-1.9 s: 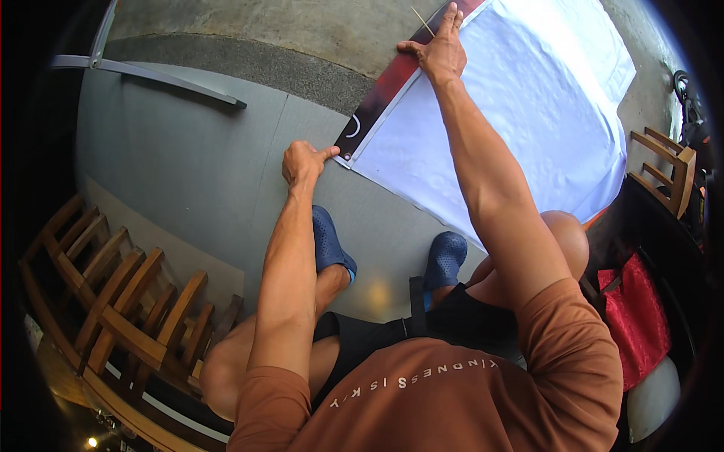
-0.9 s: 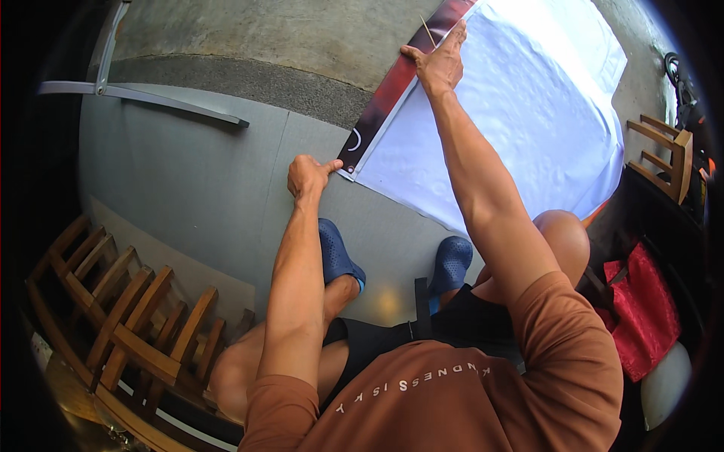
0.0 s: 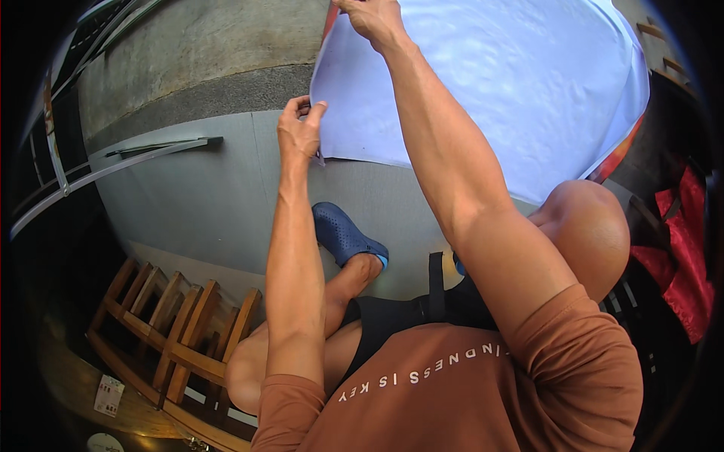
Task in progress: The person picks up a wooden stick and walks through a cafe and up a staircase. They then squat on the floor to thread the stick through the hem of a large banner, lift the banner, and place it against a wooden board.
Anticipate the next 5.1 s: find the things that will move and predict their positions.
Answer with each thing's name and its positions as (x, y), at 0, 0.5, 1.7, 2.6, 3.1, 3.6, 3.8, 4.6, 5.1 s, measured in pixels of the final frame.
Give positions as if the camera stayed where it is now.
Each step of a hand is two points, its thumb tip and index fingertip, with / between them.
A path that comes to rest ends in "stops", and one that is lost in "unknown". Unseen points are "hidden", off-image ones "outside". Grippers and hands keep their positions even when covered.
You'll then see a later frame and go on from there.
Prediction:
large printed banner with white back: (498, 90) (499, 97) (499, 34) (501, 12) (512, 1) (515, 7) outside (467, 1) (481, 11)
left hand: (326, 102)/(313, 97) (332, 102)/(314, 103) (343, 105)/(330, 90) (343, 104)/(329, 90) (331, 96)/(312, 92) (326, 95)/(321, 102) (321, 101)/(318, 109) (317, 136)/(315, 143) (320, 137)/(320, 142)
right hand: outside/(343, 6) (351, 11)/(368, 6) outside outside outside outside outside outside outside

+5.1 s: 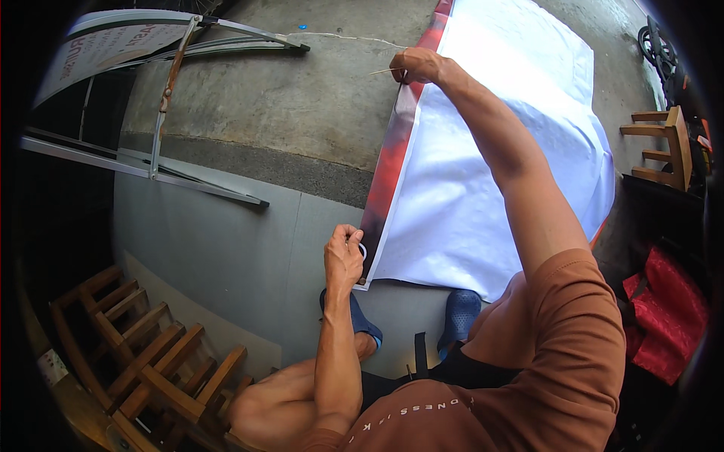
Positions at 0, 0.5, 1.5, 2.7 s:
large printed banner with white back: (492, 153) (526, 135) (648, 113) hidden
thin wooden stick: (386, 70) (390, 74) (565, 95) hidden
left hand: (359, 230)/(356, 233) (371, 230)/(364, 229) (628, 200)/(600, 204) unknown
right hand: (412, 79)/(403, 77) (412, 79)/(404, 73) (598, 130)/(593, 122) unknown

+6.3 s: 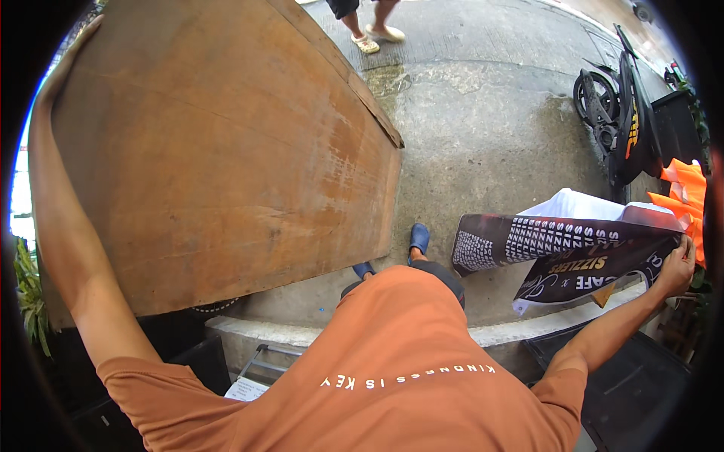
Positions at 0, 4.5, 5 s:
large printed banner with white back: (577, 246) (597, 227) (575, 215)

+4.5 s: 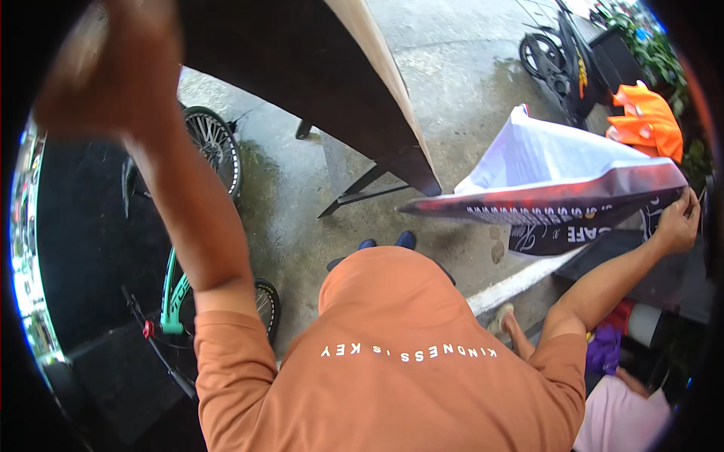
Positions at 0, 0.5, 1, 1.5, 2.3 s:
large printed banner with white back: (560, 186) (548, 181) (544, 180) (537, 192) (518, 185)
thin wooden stick: hidden hidden (676, 225) (667, 263) hidden
wooden A-frame board: hidden (300, 77) (323, 0) (446, 21) (335, 13)
right hand: (686, 188)/(686, 190) (667, 181)/(667, 182) (663, 214)/(663, 218) (656, 248)/(656, 252) (645, 256)/(645, 261)

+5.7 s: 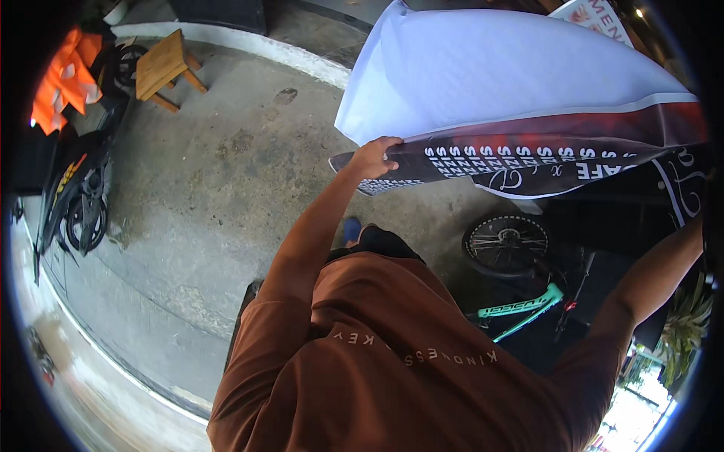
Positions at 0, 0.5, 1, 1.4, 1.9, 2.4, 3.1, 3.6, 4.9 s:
large printed banner with white back: (515, 102) (512, 170) (471, 151) (404, 130) (385, 112) (375, 159) (332, 155) (313, 155) (280, 186)
thin wooden stick: hidden hidden (636, 169) (550, 158) (541, 174) (461, 254) (316, 219) (284, 194) hidden
left hand: (395, 164)/(401, 141) (391, 175)/(391, 169) (323, 48)/(322, 42) (317, 20)/(315, 18) (318, 13)/(318, 10) (253, 162)/(253, 159) (272, 191)/(269, 190) (250, 152)/(249, 146) (201, 175)/(204, 172)

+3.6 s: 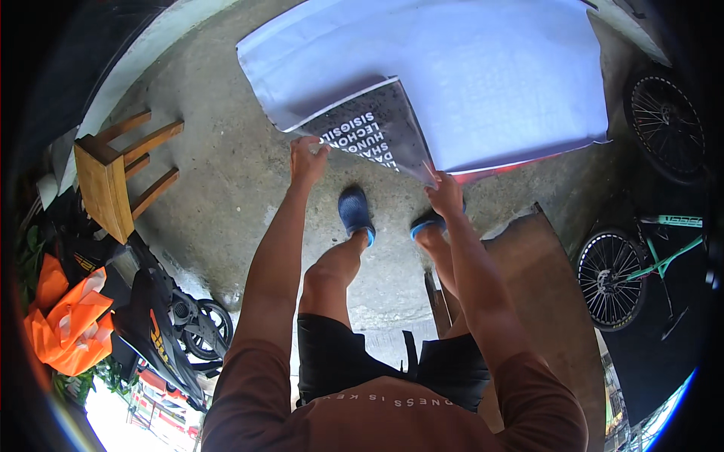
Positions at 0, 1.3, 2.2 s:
large printed banner with white back: (436, 85) (401, 145) (388, 159)
thin wooden stick: (430, 173) hidden (431, 207)
left hand: (328, 148)/(316, 139) (285, 226)/(284, 218) (355, 225)/(354, 222)
right hand: (426, 188)/(435, 171) (392, 231)/(392, 223) (443, 203)/(438, 198)

